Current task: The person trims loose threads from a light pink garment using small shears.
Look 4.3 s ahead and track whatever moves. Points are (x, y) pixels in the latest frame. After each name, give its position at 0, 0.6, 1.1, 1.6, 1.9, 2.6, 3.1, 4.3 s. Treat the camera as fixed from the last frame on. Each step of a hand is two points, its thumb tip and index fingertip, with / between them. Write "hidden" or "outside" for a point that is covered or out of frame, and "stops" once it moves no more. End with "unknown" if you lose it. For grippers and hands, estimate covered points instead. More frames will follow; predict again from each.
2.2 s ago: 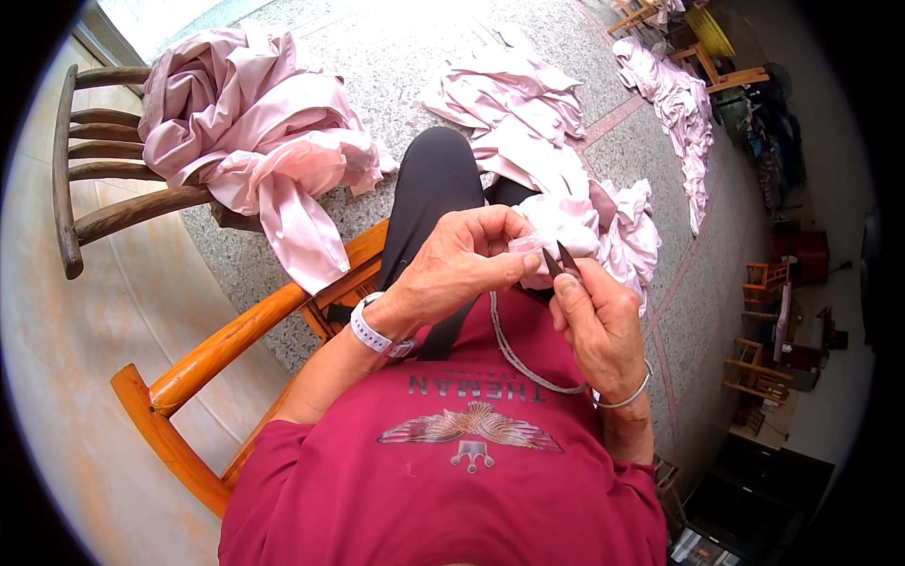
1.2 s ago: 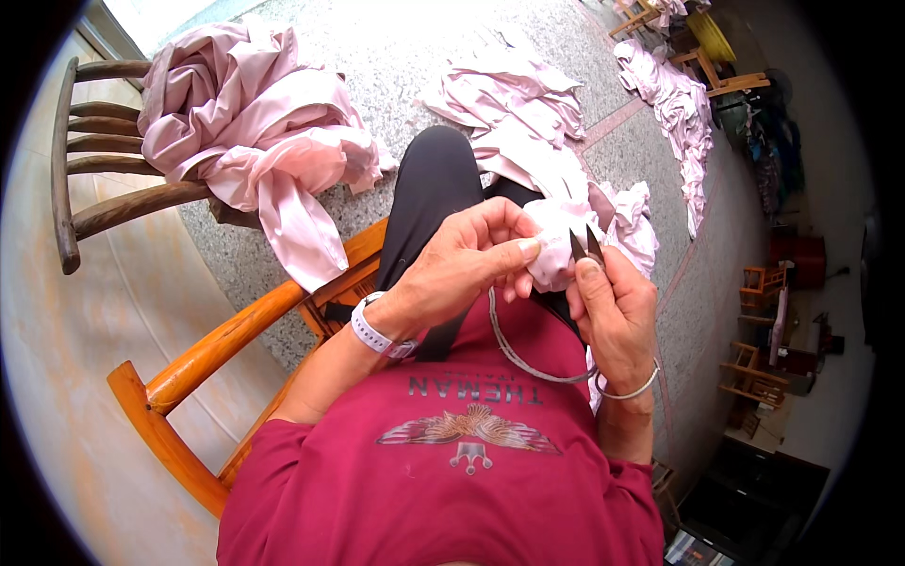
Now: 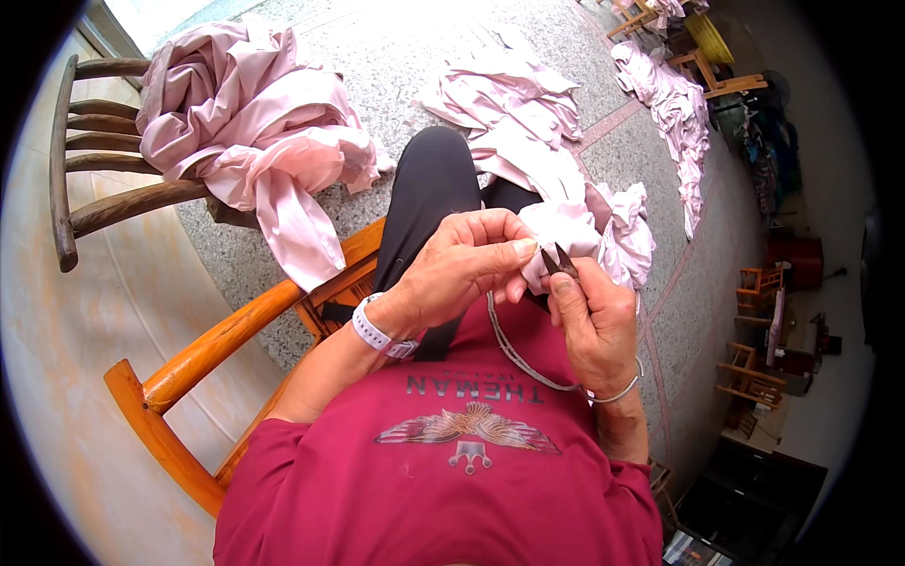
small dark thread shears: (560, 265) (560, 270) (564, 266) (560, 263) (562, 266) (566, 262) (561, 259) (615, 237)
left hand: (528, 248)/(533, 253) (526, 234)/(534, 241) (530, 235)/(533, 246) (528, 237)/(533, 248) (529, 240)/(533, 250) (528, 231)/(532, 240) (527, 233)/(530, 242) (547, 253)/(542, 241)
right hand: (558, 274)/(555, 290) (559, 281)/(561, 291) (564, 279)/(555, 279) (560, 276)/(561, 290) (561, 276)/(564, 296) (565, 275)/(553, 269) (560, 275)/(551, 267) (588, 240)/(590, 227)

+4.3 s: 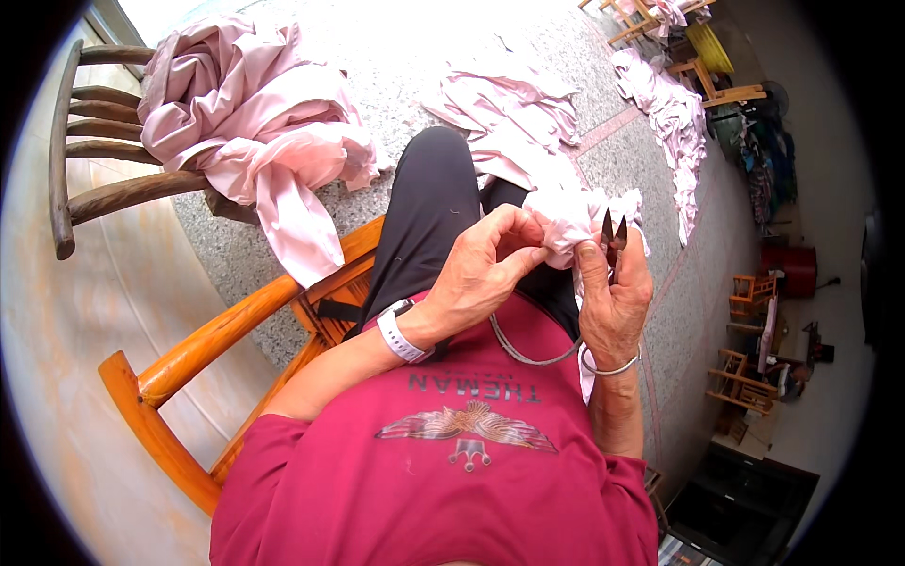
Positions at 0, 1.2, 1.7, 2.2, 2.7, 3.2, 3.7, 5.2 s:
small dark thread shears: (614, 239) (575, 243) (603, 253) (562, 276) (566, 273) (566, 265) (575, 252) (582, 238)
light pink garment: (568, 218) (542, 240) (547, 238) (556, 235) (559, 234) (558, 232) (554, 233) (552, 219)
left hand: (546, 254)/(542, 242) (510, 212)/(505, 224) (525, 233)/(532, 237) (529, 240)/(541, 245) (528, 237)/(543, 247) (529, 237)/(544, 251) (527, 225)/(548, 251) (540, 233)/(553, 245)
right hand: (587, 241)/(589, 229) (548, 252)/(549, 242) (580, 264)/(575, 259) (561, 291)/(545, 280) (565, 289)/(545, 281) (562, 279)/(546, 272) (570, 266)/(552, 273) (573, 244)/(559, 259)

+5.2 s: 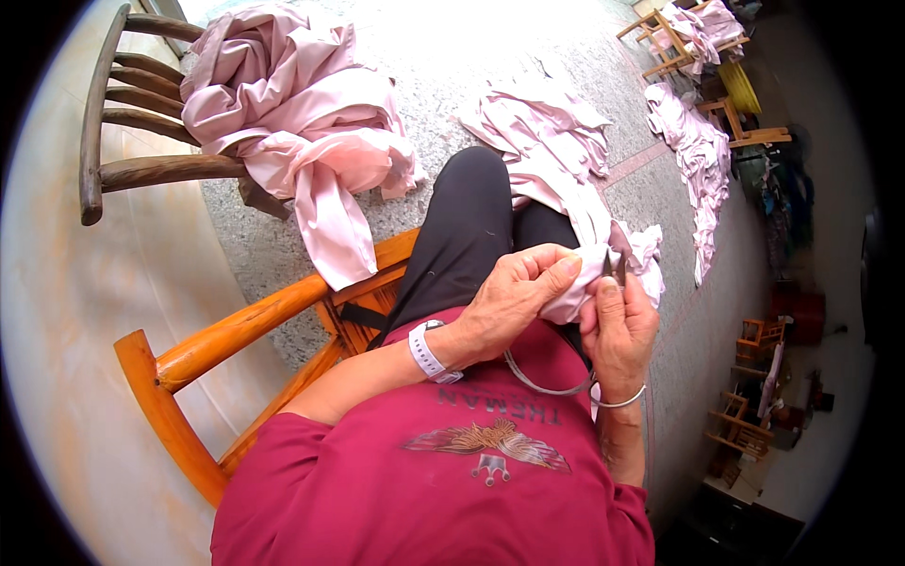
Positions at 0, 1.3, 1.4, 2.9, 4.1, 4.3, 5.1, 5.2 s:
small dark thread shears: (614, 273) (591, 280) (591, 278) (588, 278) (586, 294) (585, 293) (578, 279) (583, 276)
left hand: (577, 264)/(587, 277) (563, 264)/(571, 277) (563, 265)/(571, 277) (563, 263)/(573, 276) (559, 250)/(567, 265) stops
right hand: (605, 278)/(590, 291) (585, 291)/(573, 309) (586, 289)/(575, 309) (580, 290)/(571, 308) (585, 307)/(573, 319) (585, 308)/(574, 318) (573, 291)/(566, 307) (581, 284)/(572, 298)

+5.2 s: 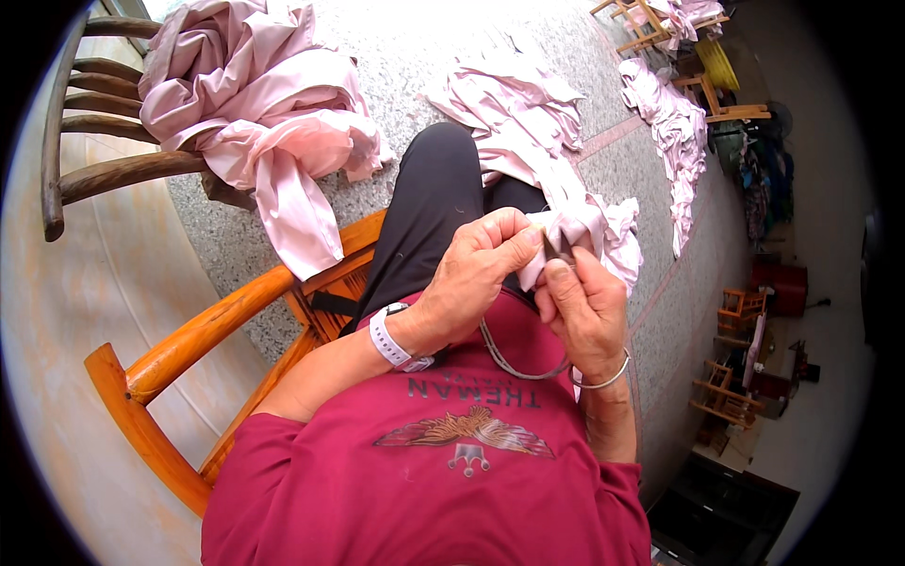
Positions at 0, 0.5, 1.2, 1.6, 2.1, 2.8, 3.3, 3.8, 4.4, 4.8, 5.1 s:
small dark thread shears: (559, 253) (593, 280) (686, 279) (799, 311) (608, 229) (565, 274) (569, 297) (568, 281) (566, 262) stops
light pink garment: (574, 222) (562, 216) (633, 219) (693, 227) (532, 217) (549, 238) (567, 236) (566, 238) (570, 231) stops
left hand: (534, 231)/(542, 245) (526, 209)/(536, 221) (602, 250)/(604, 224) (625, 186)/(649, 190) (490, 151)/(514, 163) (496, 224)/(498, 207) (533, 233)/(529, 234) stops
right hand: (557, 261)/(548, 276) (572, 256)/(582, 252) (668, 261)/(662, 254) (770, 293)/(761, 278) (578, 238)/(569, 231) (544, 265)/(550, 265) (558, 270)/(563, 269) (570, 275)/(581, 261) (564, 271)/(548, 271) stops

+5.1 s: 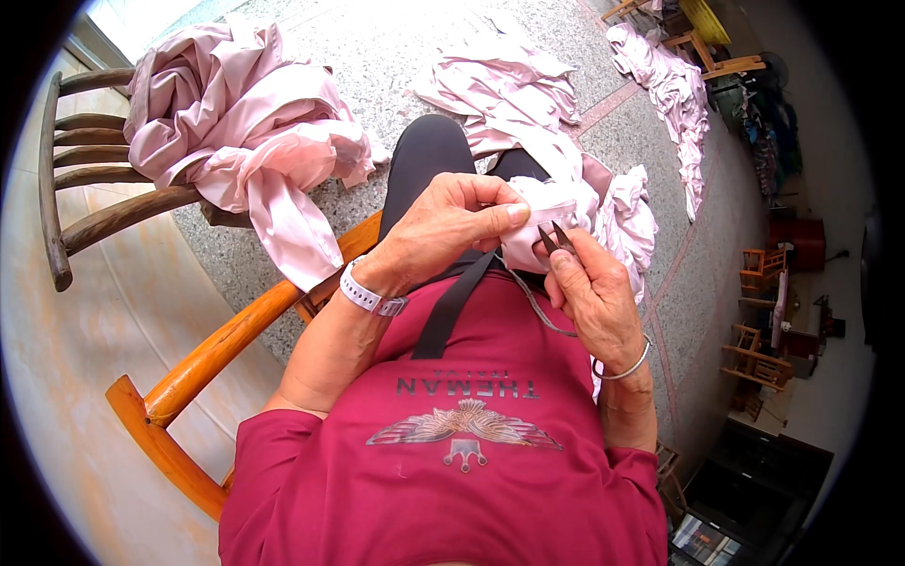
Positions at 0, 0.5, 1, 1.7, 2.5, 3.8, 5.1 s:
small dark thread shears: (557, 242) (558, 234) (560, 241) (562, 243) (580, 223) (561, 245) (611, 223)
light pink garment: (560, 209) (564, 202) (563, 201) (562, 201) (559, 201) (568, 204) (576, 185)
left hand: (525, 211)/(522, 223) (530, 215)/(530, 229) (534, 206)/(534, 225) (534, 204)/(537, 224) (535, 198)/(542, 218) (538, 204)/(543, 233) (551, 220)/(545, 203)
right hand: (557, 254)/(540, 256) (558, 239)/(548, 255) (560, 250)/(546, 258) (561, 253)/(544, 252) (575, 233)/(560, 244) (563, 256)/(552, 267) (581, 217)/(595, 210)

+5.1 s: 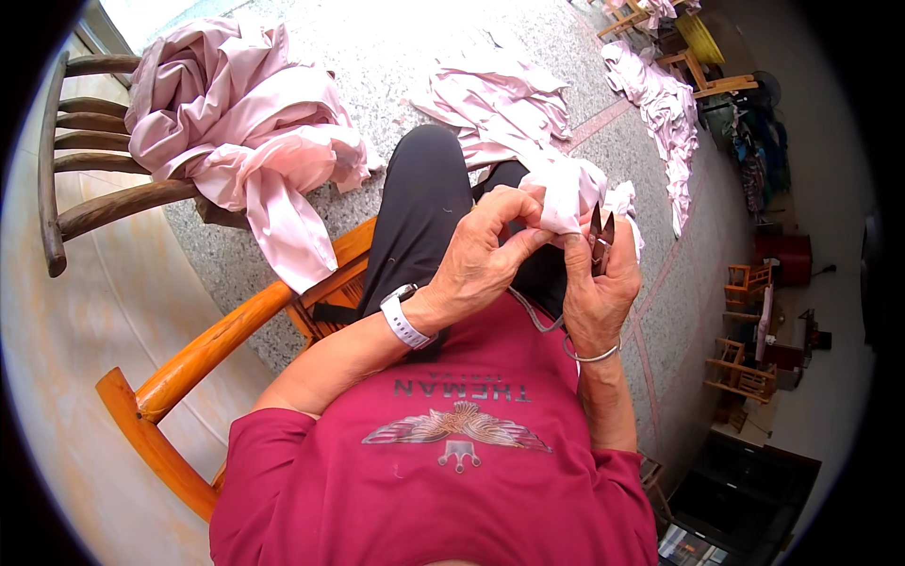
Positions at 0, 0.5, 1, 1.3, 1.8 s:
small dark thread shears: (601, 235) (609, 250) (603, 273) (578, 278) (577, 279)
light pink garment: (568, 198) (569, 232) stops
left hand: (544, 231)/(539, 215) (551, 246)/(544, 245) stops
right hand: (573, 229)/(586, 222) (574, 265)/(580, 264) (583, 282)/(576, 276) (574, 291)/(562, 276) (574, 291)/(560, 277)

